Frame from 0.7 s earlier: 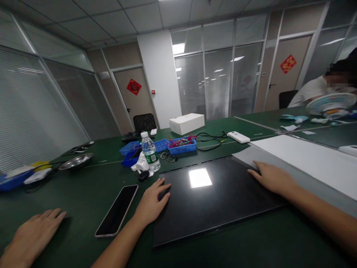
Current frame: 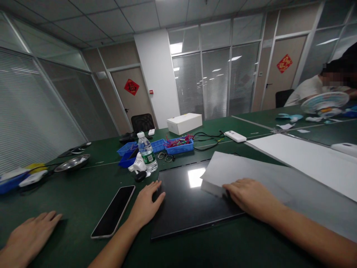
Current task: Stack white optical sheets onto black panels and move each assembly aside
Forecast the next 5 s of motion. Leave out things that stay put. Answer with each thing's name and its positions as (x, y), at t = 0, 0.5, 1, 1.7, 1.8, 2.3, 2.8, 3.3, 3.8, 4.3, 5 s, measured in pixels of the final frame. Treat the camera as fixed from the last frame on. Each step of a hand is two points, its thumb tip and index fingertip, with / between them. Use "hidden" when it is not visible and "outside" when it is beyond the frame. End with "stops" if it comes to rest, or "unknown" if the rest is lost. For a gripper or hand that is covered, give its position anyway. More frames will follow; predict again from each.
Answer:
translucent grey optical sheet: (271, 186) (218, 190) (213, 192) (210, 195) (210, 195) (207, 197) (207, 197) (207, 197) (207, 197) (207, 197) hidden
opaque white optical sheet: (311, 161) (311, 161) (311, 161) (311, 161) (311, 161) (311, 159) (306, 162) (262, 175) (209, 187) (209, 192) (212, 194)
right hand: (232, 192)/(225, 190) (217, 235)/(198, 211) (254, 166)/(254, 164) (248, 172)/(251, 166) (247, 171)/(251, 165) (277, 163)/(287, 163) (284, 168)/(282, 172) (246, 185)/(241, 187) (226, 210)/(229, 212) (223, 214)/(231, 217) (262, 159)/(268, 156)

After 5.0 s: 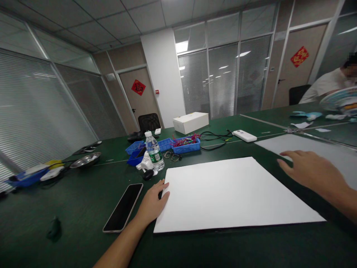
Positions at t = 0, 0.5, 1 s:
translucent grey optical sheet: (321, 158) (337, 161) (280, 185)
right hand: (278, 160)/(285, 157) (300, 168)/(304, 174) (250, 188)/(253, 190)

